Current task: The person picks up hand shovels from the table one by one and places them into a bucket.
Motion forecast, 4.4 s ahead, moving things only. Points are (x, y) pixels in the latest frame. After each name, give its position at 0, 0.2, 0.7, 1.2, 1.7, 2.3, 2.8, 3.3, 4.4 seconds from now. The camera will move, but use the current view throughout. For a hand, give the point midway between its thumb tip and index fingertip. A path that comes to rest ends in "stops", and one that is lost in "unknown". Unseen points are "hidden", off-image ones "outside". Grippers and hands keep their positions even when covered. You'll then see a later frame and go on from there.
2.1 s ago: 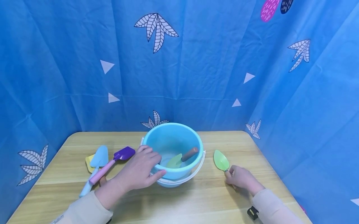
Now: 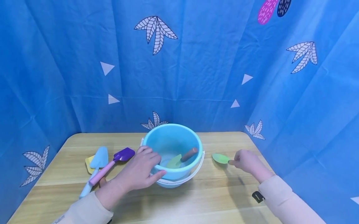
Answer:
green shovel with wooden handle: (228, 161) (227, 160) (226, 156) (227, 155) (227, 147) (231, 138) (230, 131) (224, 125) (199, 129)
right hand: (231, 165) (232, 163) (229, 153) (229, 145) (230, 135) (233, 129) (235, 116) (231, 111) (205, 115)

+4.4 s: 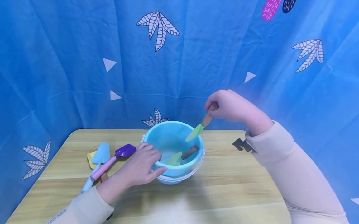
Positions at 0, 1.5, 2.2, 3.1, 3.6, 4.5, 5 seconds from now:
green shovel with wooden handle: (200, 127) (183, 143) (178, 146) (171, 153) (170, 155) (173, 156) (174, 156)
right hand: (206, 112) (186, 130) (180, 135) (170, 145) (171, 147) (175, 147) (175, 152)

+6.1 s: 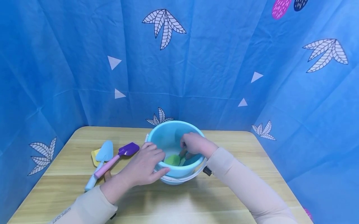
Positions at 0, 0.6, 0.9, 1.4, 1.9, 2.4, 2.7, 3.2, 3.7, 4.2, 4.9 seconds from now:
left hand: (163, 168) (163, 168) (163, 168) (163, 168) (163, 168) (163, 168) (164, 168) (165, 166) (161, 158) (131, 152) (109, 160)
right hand: (181, 155) (180, 153) (179, 146) (181, 147) (181, 156) (182, 165) (182, 169) (183, 171) stops

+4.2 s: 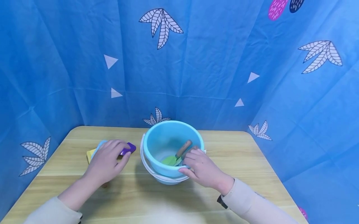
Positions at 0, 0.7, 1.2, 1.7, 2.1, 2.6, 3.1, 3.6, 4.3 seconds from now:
purple shovel with pink handle: (119, 154) (113, 157) (113, 157) (113, 158) (113, 157) (113, 154) (114, 151) (113, 148) (118, 144)
left hand: (127, 152) (104, 160) (102, 163) (99, 167) (99, 167) (100, 162) (99, 158) (97, 154) (107, 142)

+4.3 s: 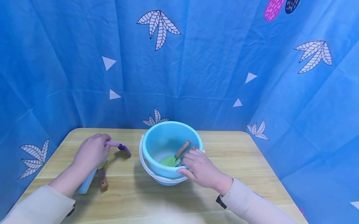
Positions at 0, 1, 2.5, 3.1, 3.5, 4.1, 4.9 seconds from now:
purple shovel with pink handle: (117, 145) (119, 142) (121, 124) (128, 117) (139, 118) (151, 129) (160, 139)
left hand: (106, 143) (114, 138) (112, 122) (115, 116) (125, 118) (142, 129) (154, 138)

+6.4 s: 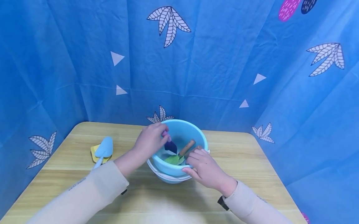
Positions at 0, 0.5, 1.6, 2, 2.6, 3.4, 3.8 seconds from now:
purple shovel with pink handle: (168, 139) (169, 139) (170, 147) (172, 150) (173, 153) (172, 154) (176, 156)
left hand: (167, 135) (167, 135) (169, 148) (170, 153) (169, 157) stops

